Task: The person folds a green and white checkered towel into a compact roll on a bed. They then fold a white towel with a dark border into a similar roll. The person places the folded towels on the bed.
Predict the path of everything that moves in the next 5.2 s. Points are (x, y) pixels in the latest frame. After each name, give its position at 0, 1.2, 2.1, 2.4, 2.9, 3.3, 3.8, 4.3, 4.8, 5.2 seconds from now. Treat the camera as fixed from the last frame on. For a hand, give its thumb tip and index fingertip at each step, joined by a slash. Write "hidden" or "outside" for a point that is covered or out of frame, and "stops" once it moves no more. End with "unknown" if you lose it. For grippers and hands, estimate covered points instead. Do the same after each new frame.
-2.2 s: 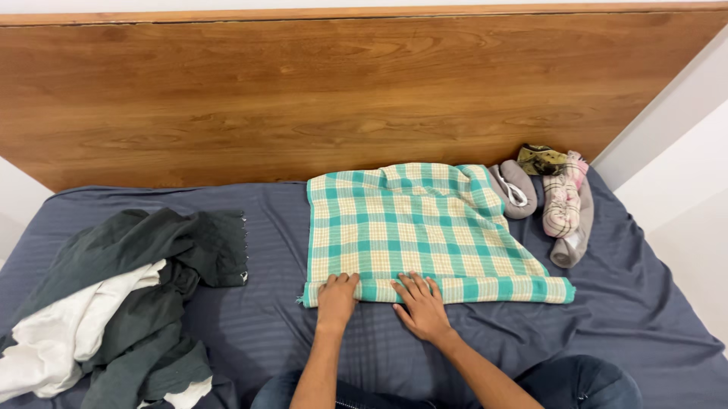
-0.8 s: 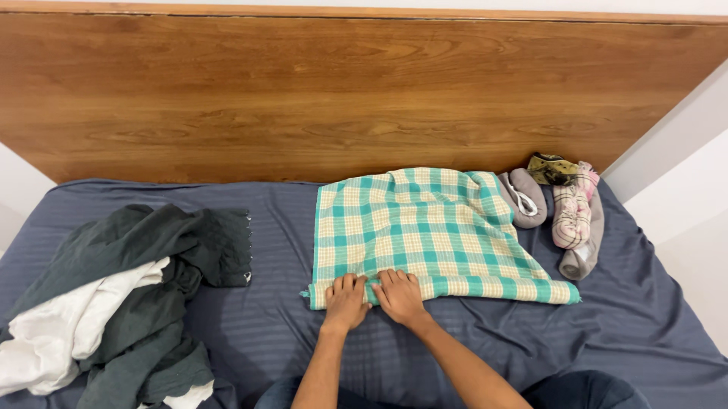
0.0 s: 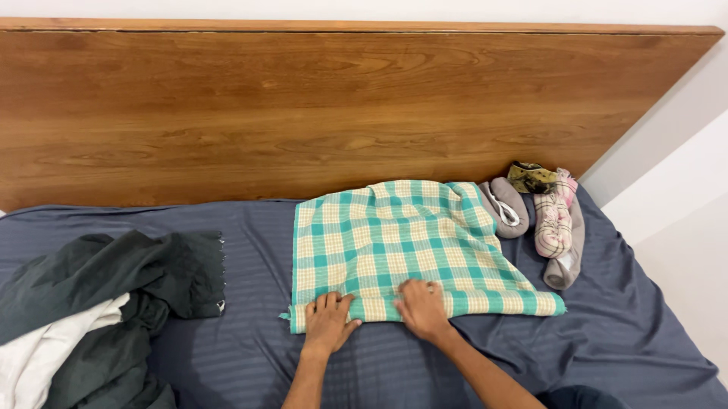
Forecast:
left hand: (359, 323)/(351, 295) (447, 292)/(436, 301) (336, 313)/(336, 296) (334, 299)/(326, 307) (367, 318)/(353, 289) (364, 308)/(349, 307) (410, 322)/(398, 298) (407, 301)/(393, 292) (440, 312)/(425, 296) (437, 296)/(418, 299)
right hand: (393, 301)/(400, 287) (498, 314)/(495, 294) (364, 330)/(370, 295) (354, 308)/(363, 297) (361, 297)/(368, 276) (398, 313)/(408, 302) (414, 308)/(415, 287) (437, 295)/(441, 293) (477, 300)/(480, 287) (497, 289)/(500, 291)

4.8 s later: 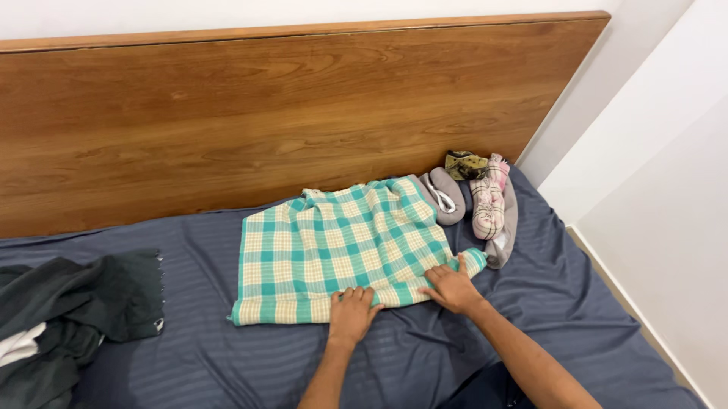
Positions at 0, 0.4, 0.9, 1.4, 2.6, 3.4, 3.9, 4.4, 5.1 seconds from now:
green and white checkered towel: (347, 257) (350, 259) (351, 255) (358, 260) (356, 257) (354, 288) (326, 194) (326, 178) (332, 283)
left hand: (384, 306)/(370, 291) (381, 290)/(364, 295) (378, 287)/(363, 291) (281, 308)/(270, 316) (274, 328)/(279, 307) (249, 373)/(246, 349) (166, 187)/(174, 176) (201, 264)/(207, 250) (203, 285)/(215, 273)
right hand: (419, 290)/(423, 277) (438, 277)/(444, 278) (427, 269)/(436, 255) (372, 301)/(366, 291) (354, 318)/(347, 292) (456, 336)/(440, 320) (458, 176)/(458, 148) (442, 220)/(434, 196) (427, 254)/(418, 237)

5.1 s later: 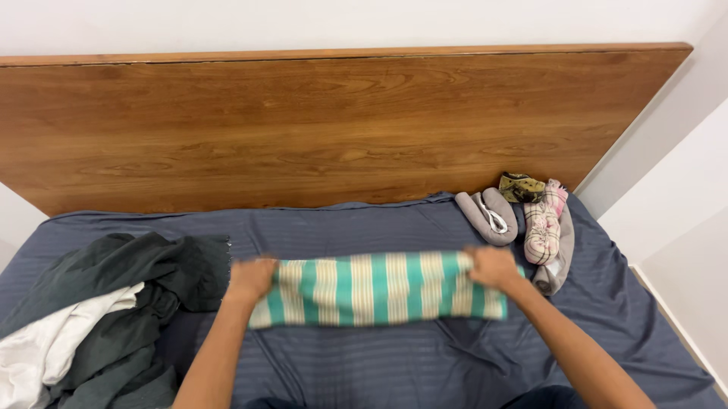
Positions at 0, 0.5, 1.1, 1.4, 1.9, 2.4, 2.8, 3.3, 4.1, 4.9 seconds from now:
green and white checkered towel: (379, 289) (380, 221) (375, 274) (377, 276) (378, 276) (380, 273) (374, 272) stops
left hand: (266, 275)/(276, 265) (257, 235)/(268, 217) (282, 338)/(289, 320) (285, 346)/(291, 326) (287, 345)/(289, 321) (287, 321)/(278, 312) (344, 339)/(336, 304) (335, 328)/(333, 309) stops
right hand: (473, 273)/(466, 256) (490, 233)/(491, 212) (480, 321)/(471, 299) (489, 323)/(477, 301) (361, 351)/(358, 317) (348, 311)/(353, 303) (352, 319)/(352, 303) (423, 292)/(430, 292) (481, 289)/(490, 293) (481, 316)/(503, 292)

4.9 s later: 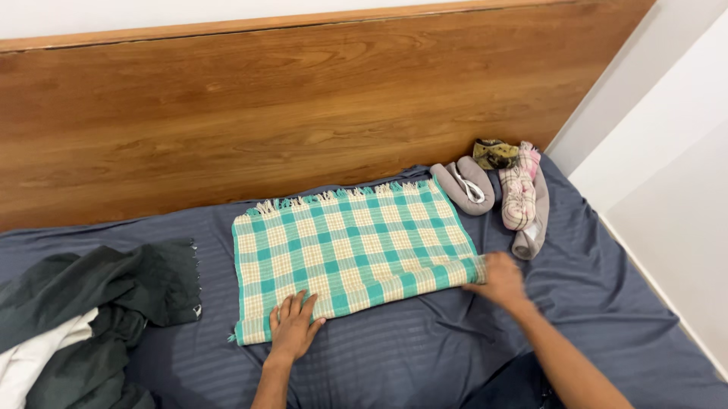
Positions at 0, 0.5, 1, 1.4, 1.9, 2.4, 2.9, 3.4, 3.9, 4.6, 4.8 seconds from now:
left hand: (323, 320)/(314, 297) (324, 323)/(316, 299) (322, 323)/(313, 299) (324, 321)/(316, 298) (324, 321)/(316, 296) (325, 319)/(317, 295) (323, 320)/(314, 295) (278, 329)/(273, 304) (274, 308)/(250, 306) (317, 323)/(298, 289) (317, 320)/(301, 289)
right hand: (466, 287)/(485, 261) (488, 275)/(497, 274) (495, 273)/(503, 276) (494, 263)/(501, 269) (509, 275)/(512, 275) (504, 262)/(510, 261) (392, 325)/(384, 291) (306, 319)/(297, 297) (305, 308)/(289, 297) (346, 286)/(354, 276) (358, 278)/(368, 278)

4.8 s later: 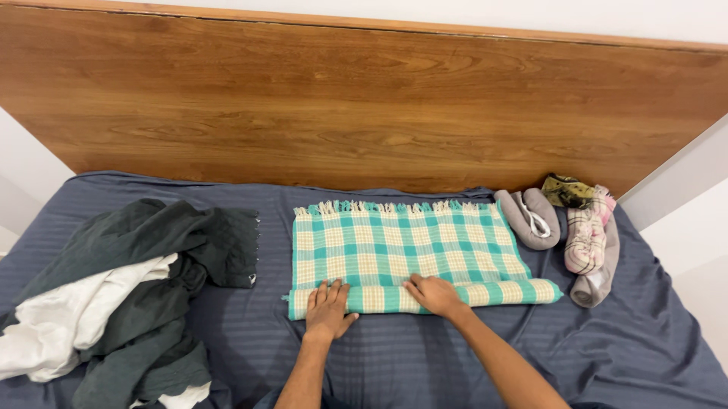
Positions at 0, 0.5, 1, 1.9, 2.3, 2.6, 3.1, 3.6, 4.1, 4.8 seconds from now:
left hand: (358, 316)/(346, 282) (360, 314)/(347, 283) (356, 316)/(344, 285) (351, 314)/(342, 279) (317, 309)/(319, 287) (316, 284)/(299, 278) (362, 303)/(352, 270) (367, 299)/(349, 274) (367, 299)/(348, 273) (382, 308)/(385, 276)
right hand: (406, 283)/(414, 285) (465, 288)/(469, 288) (496, 295)/(507, 295) (395, 319)/(393, 285) (363, 299)/(364, 283) (364, 276)/(371, 274) (381, 291)/(382, 273) (407, 272)/(415, 267) (468, 301)/(479, 301) (490, 300)/(505, 294)

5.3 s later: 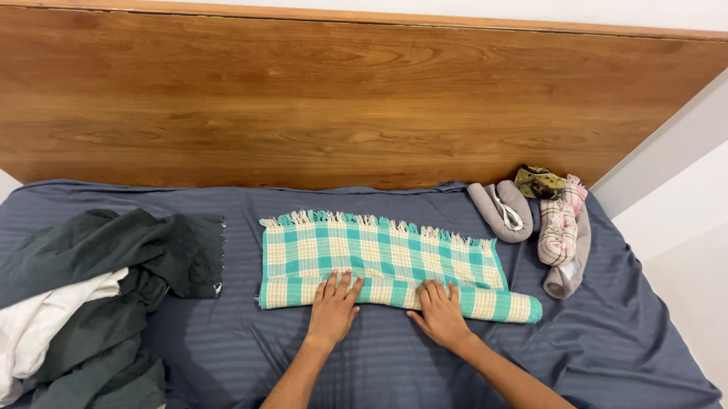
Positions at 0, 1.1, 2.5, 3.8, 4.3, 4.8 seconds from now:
green and white checkered towel: (386, 270) (389, 274) (386, 279) (406, 282) stops
left hand: (357, 306)/(360, 277) (328, 311)/(322, 285) (325, 312)/(316, 282) (311, 306)/(307, 276) (302, 293)/(287, 278) (336, 304)/(327, 267)
right hand: (408, 314)/(418, 287) (349, 303)/(348, 285) (422, 306)/(435, 278) (322, 303)/(327, 278) (323, 284)/(339, 285) (337, 284)/(337, 272)

